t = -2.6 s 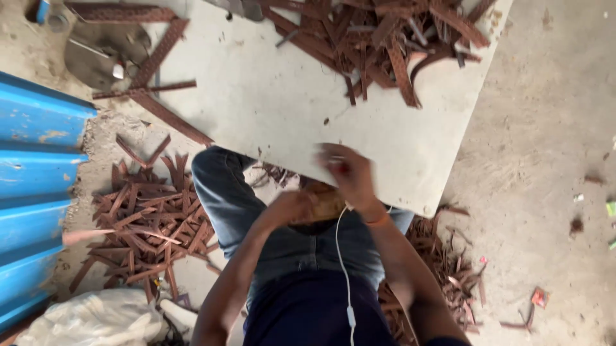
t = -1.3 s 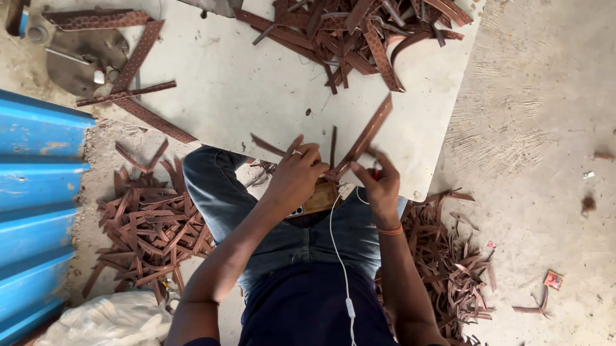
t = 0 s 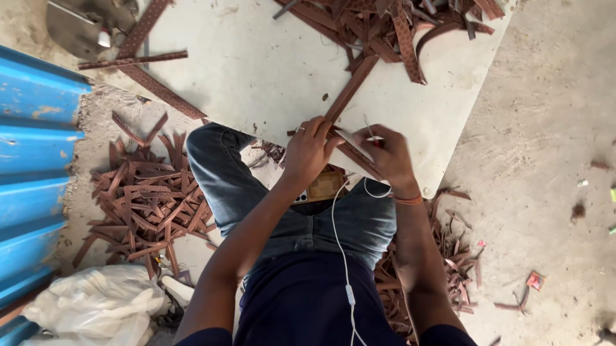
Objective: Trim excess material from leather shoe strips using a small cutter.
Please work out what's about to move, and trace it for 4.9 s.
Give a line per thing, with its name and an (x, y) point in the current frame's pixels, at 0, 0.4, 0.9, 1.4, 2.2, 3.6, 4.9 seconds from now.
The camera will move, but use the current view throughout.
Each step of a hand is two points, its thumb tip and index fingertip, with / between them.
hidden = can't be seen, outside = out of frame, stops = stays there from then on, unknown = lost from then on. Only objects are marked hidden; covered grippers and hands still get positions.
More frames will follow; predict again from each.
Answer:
small red-handled cutter: (373, 137) (361, 150) (343, 143) (346, 144) (336, 140) (344, 144) (345, 144)
thin brown leather strip: (322, 130) (322, 131) (321, 132) (314, 122) (319, 123) (311, 136) (305, 125)
left hand: (337, 138)/(328, 125) (330, 127)/(328, 127) (328, 125)/(325, 126) (325, 125)/(324, 127) (326, 126)/(323, 130) (323, 132)/(321, 132) (313, 124)/(315, 126)
right hand: (358, 137)/(363, 134) (348, 143)/(350, 140) (342, 142)/(343, 132) (344, 144)/(345, 133) (341, 142)/(341, 134) (342, 143)/(344, 133) (337, 143)/(342, 136)

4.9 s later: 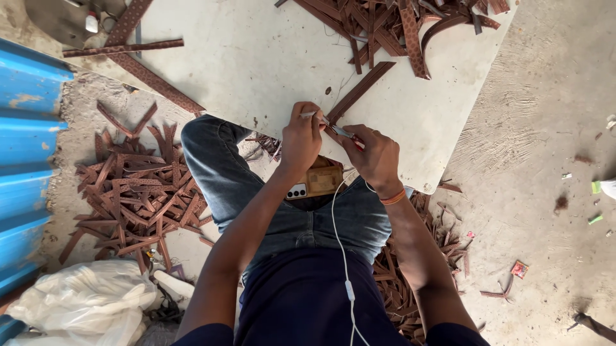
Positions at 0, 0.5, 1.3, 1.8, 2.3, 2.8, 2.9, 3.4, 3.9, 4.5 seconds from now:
thin brown leather strip: (309, 114) (309, 115) (316, 113) (308, 118) (306, 120) (312, 126) (310, 125) (306, 119) (299, 112) (251, 137)
left hand: (318, 114)/(319, 116) (320, 117)/(321, 118) (323, 116)/(319, 117) (316, 121)/(316, 118) (317, 120)/(314, 120) (319, 124)/(318, 124) (318, 124)/(315, 127) (316, 117)/(313, 117) (312, 114)/(312, 111) (259, 131)/(269, 125)

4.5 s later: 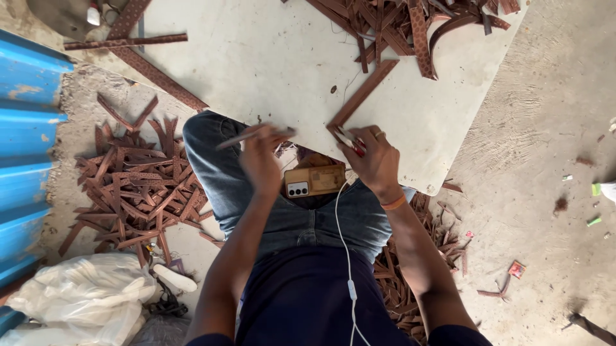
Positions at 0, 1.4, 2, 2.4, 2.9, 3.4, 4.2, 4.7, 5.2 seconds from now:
small red-handled cutter: (352, 144) (381, 139) (425, 139) (360, 130) (379, 128) (378, 133) (368, 136) (361, 129) (361, 129)
V-shaped brown leather strap: hidden outside (333, 120) (334, 116) (345, 114) (356, 100) stops
thin brown leather strip: hidden hidden (351, 106) (337, 127) (330, 118) (320, 114) (338, 127) stops
left hand: (262, 131)/(272, 125) outside (329, 130)/(327, 125) (333, 133)/(328, 119) (338, 125)/(336, 112) (343, 120)/(343, 112) (345, 114)/(343, 114) stops
right hand: (339, 146)/(354, 133) (370, 128)/(368, 128) (418, 126)/(412, 125) (358, 129)/(356, 113) (364, 125)/(372, 122) (363, 125)/(364, 118) (361, 136)/(368, 119) (361, 129)/(362, 123) (361, 130)/(362, 121)

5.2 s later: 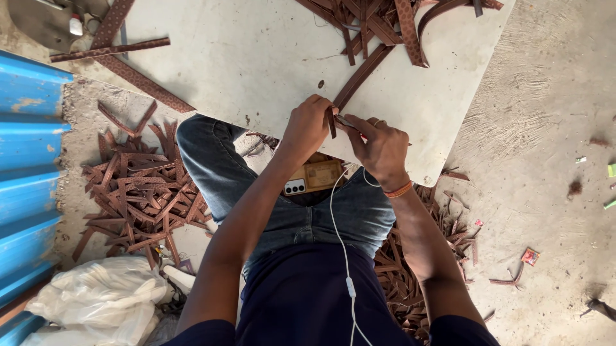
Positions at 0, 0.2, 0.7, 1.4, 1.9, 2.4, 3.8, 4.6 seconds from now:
thin brown leather strip: (331, 123) (336, 124) (330, 118) (325, 119) (328, 122) (325, 129) (326, 138) (316, 125)
left hand: (335, 111)/(332, 111) (335, 114)/(332, 112) (328, 110)/(330, 110) (322, 112)/(329, 111) (325, 116)/(331, 114) (323, 122)/(327, 114) (322, 125)/(328, 117) (313, 118)/(320, 120)

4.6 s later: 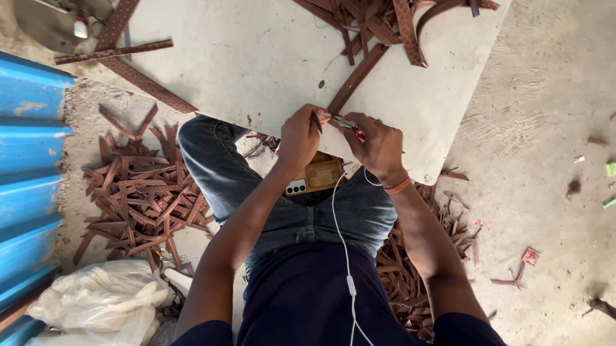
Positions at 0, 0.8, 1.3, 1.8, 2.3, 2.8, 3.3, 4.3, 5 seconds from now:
thin brown leather strip: (317, 123) (327, 135) (333, 141) (322, 124) (319, 115) (316, 133) (317, 132) (302, 122) (271, 170)
left hand: (314, 117)/(320, 118) (317, 129)/(320, 114) (321, 135)/(323, 118) (313, 122)/(315, 113) (312, 113)/(311, 115) (311, 125)/(315, 113) (311, 124)/(312, 114) (297, 114)/(302, 112) (266, 151)/(271, 147)
right hand: (346, 126)/(350, 117) (341, 123)/(347, 113) (339, 124)/(344, 114) (340, 129)/(344, 116) (337, 126)/(342, 121) (337, 121)/(341, 119) (334, 123)/(339, 117) (335, 128)/(349, 116) (333, 129)/(339, 120)

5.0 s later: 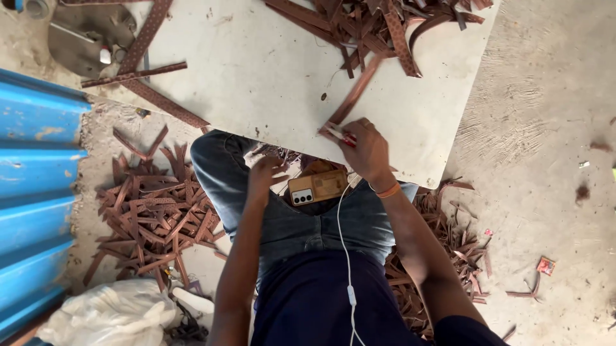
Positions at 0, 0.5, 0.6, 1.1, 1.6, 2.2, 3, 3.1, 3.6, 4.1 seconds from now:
small red-handled cutter: (342, 136) (330, 146) (364, 135) (380, 140) (391, 140) (368, 144) (372, 140) (385, 120) (373, 128) (382, 124)
V-shaped brown leather strap: (339, 115) (174, 217) (174, 217) hidden hidden hidden hidden hidden hidden hidden
V-shaped brown leather strap with thin tab: hidden (319, 8) (319, 8) (330, 13) (343, 94) (339, 113) (344, 118) (347, 116) (344, 111) (345, 107)
left hand: (273, 160)/(278, 156) (291, 169)/(289, 164) (300, 169)/(301, 164) (337, 39)/(331, 14) (320, 108)/(329, 92) (342, 126)/(325, 113) (344, 139)/(343, 120) (345, 139)/(347, 120) (332, 136)/(339, 121) (347, 131)/(340, 117)
right hand: (337, 140)/(343, 131) (321, 146)/(314, 128) (355, 134)/(347, 122) (369, 129)/(368, 128) (378, 129)/(372, 129) (359, 136)/(362, 132) (362, 133)/(369, 126) (370, 122)/(377, 115) (366, 132)/(375, 123) (365, 124)/(368, 119)

